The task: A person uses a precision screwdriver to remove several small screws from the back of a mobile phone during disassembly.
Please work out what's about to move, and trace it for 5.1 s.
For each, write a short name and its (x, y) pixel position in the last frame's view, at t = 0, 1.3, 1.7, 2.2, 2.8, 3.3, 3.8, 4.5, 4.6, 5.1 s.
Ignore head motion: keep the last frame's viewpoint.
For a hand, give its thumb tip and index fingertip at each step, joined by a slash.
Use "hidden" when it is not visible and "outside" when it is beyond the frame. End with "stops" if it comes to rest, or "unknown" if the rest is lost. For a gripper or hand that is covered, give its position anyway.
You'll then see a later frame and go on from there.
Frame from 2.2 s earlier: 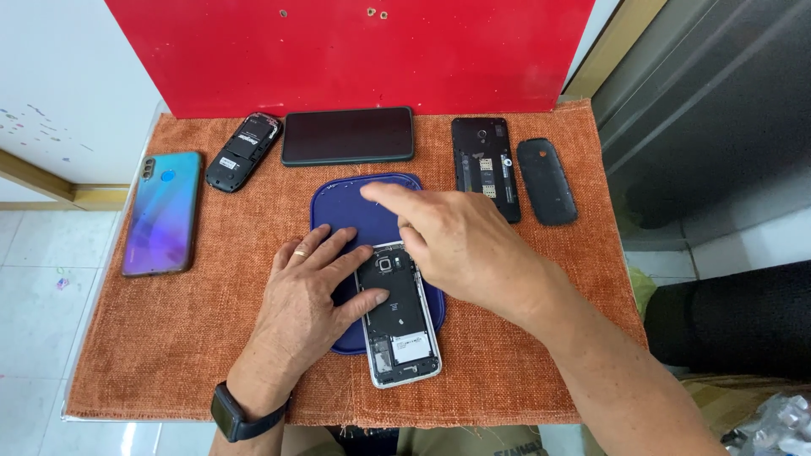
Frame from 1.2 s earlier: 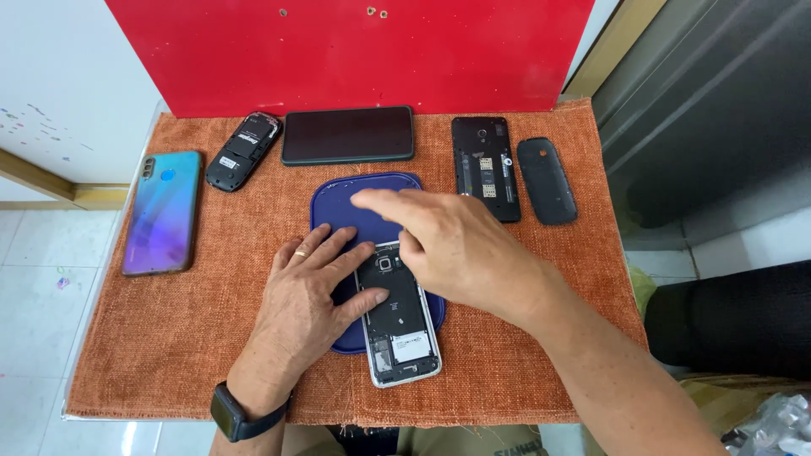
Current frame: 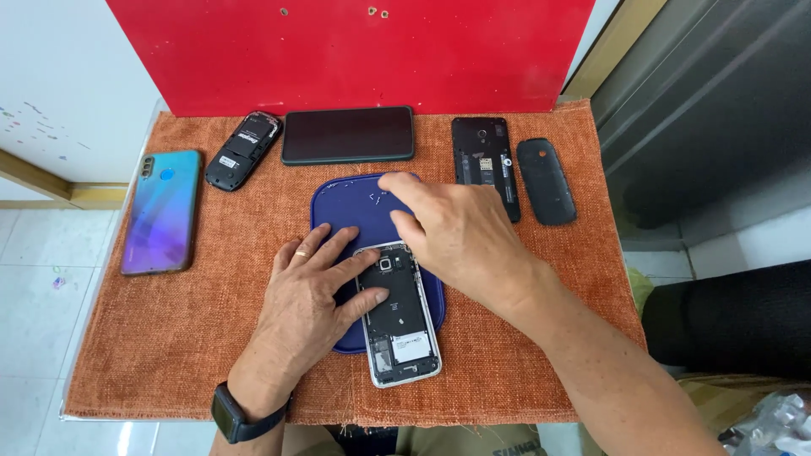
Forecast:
precision screwdriver: (412, 253) hidden hidden (411, 255) (411, 256) (414, 263) (413, 226) (413, 260) stops
left hand: (383, 295)/(376, 253) (381, 295)/(376, 253) (382, 295)/(376, 253) (381, 296)/(375, 253) (381, 296)/(375, 255) (381, 297)/(375, 249) (381, 298)/(377, 249) (384, 299)/(363, 248) (383, 299)/(364, 266) (380, 298)/(367, 231)
right hand: (401, 209)/(385, 181) (406, 225)/(357, 186) (399, 223)/(363, 190) (409, 210)/(375, 177) (404, 213)/(381, 181) (406, 212)/(381, 182) (405, 228)/(360, 182) (404, 211)/(383, 183) (404, 225)/(365, 189) (404, 216)/(372, 180)

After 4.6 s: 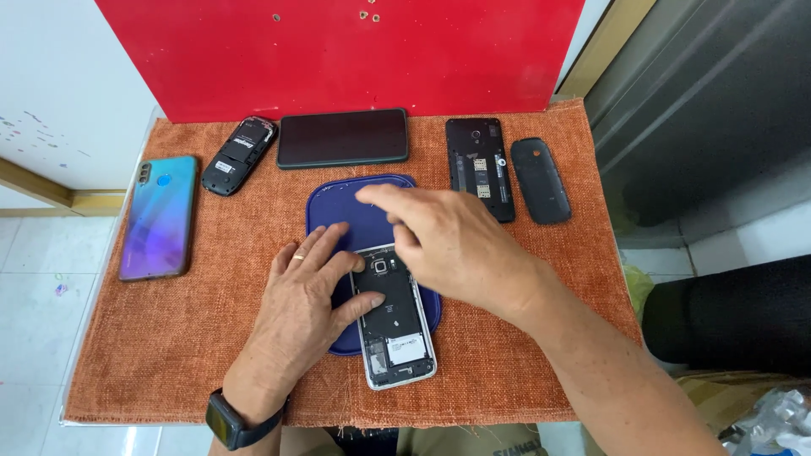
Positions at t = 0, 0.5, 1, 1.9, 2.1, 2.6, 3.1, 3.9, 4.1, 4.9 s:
left hand: (379, 301)/(360, 268) (376, 299)/(362, 233) (377, 299)/(367, 247) (377, 300)/(358, 229) (377, 300)/(361, 245) (376, 299)/(363, 246) (377, 299)/(362, 247) (378, 307)/(357, 229) (379, 307)/(360, 237) (379, 307)/(363, 257)
right hand: (397, 226)/(358, 191) (397, 217)/(365, 183) (388, 213)/(380, 186) (387, 218)/(366, 192) (401, 234)/(348, 201) (397, 212)/(372, 192) (401, 234)/(347, 194) (390, 215)/(379, 190) (404, 237)/(348, 201) (393, 217)/(377, 193)

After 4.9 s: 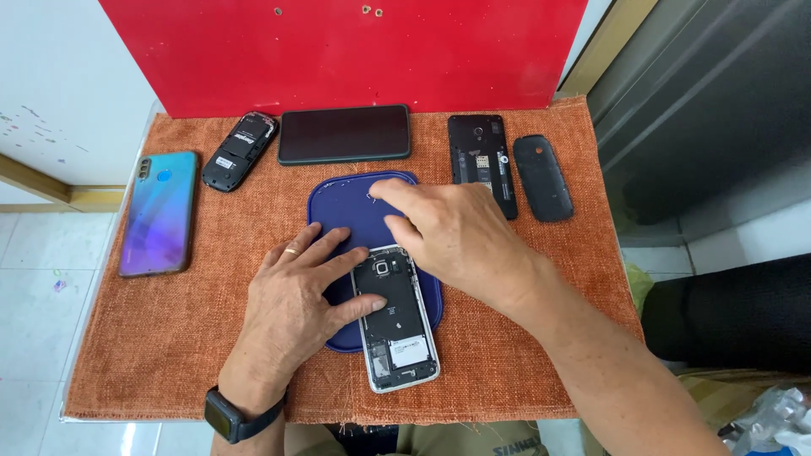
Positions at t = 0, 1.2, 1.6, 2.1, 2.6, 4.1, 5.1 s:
right hand: (394, 213)/(378, 189) (397, 214)/(377, 192) (398, 214)/(369, 185) (392, 222)/(356, 195) (400, 227)/(352, 188) (398, 215)/(418, 218) (407, 228)/(378, 193)

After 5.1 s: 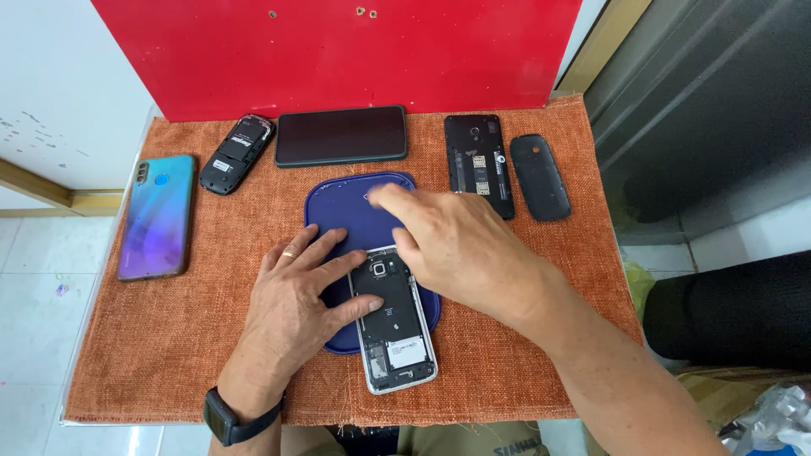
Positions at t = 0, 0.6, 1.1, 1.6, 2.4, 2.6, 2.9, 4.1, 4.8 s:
right hand: (404, 229)/(374, 195) (401, 238)/(342, 182) (390, 224)/(357, 178) (394, 229)/(350, 187) (385, 222)/(358, 199) (391, 232)/(342, 202) (393, 230)/(341, 198) (387, 218)/(358, 181) (401, 231)/(343, 199)

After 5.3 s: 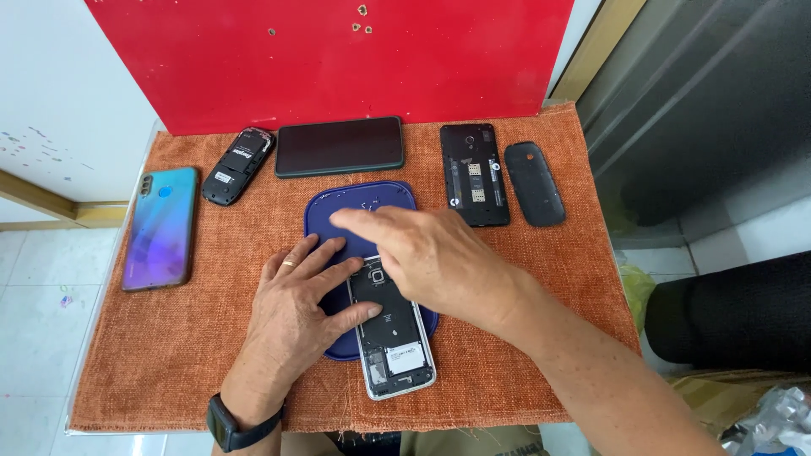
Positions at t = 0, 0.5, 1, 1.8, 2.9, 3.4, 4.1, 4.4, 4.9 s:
right hand: (385, 240)/(336, 214) (389, 231)/(360, 199) (392, 240)/(363, 169) (389, 220)/(368, 199) (386, 226)/(356, 196) (386, 246)/(342, 200) (387, 233)/(353, 204) (384, 227)/(364, 202) (388, 241)/(344, 215)

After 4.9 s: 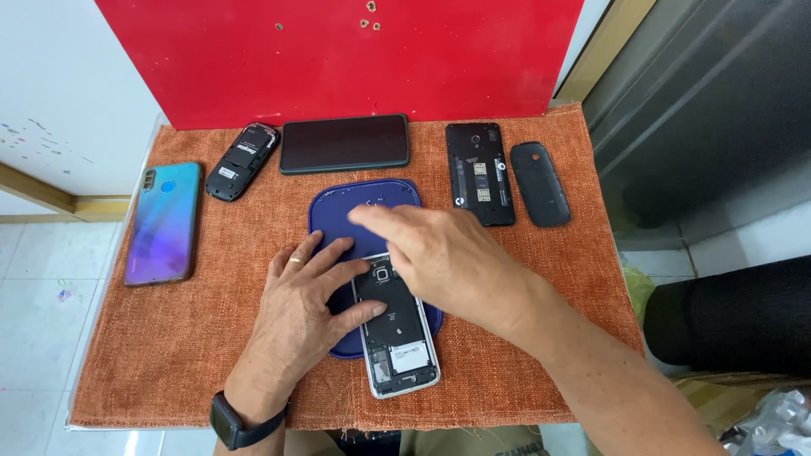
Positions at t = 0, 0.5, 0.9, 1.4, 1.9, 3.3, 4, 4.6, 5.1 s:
left hand: (381, 311)/(367, 265) (381, 309)/(364, 267) (382, 310)/(367, 260) (379, 310)/(372, 264) (381, 307)/(366, 269) (386, 365)/(364, 305) (411, 406)/(387, 329) (409, 397)/(386, 322) (408, 389)/(383, 319)
right hand: (395, 240)/(352, 213) (397, 233)/(363, 204) (398, 239)/(351, 208) (390, 232)/(366, 209) (397, 240)/(350, 208) (389, 234)/(355, 209) (375, 241)/(350, 205) (386, 228)/(357, 197) (403, 233)/(349, 195)

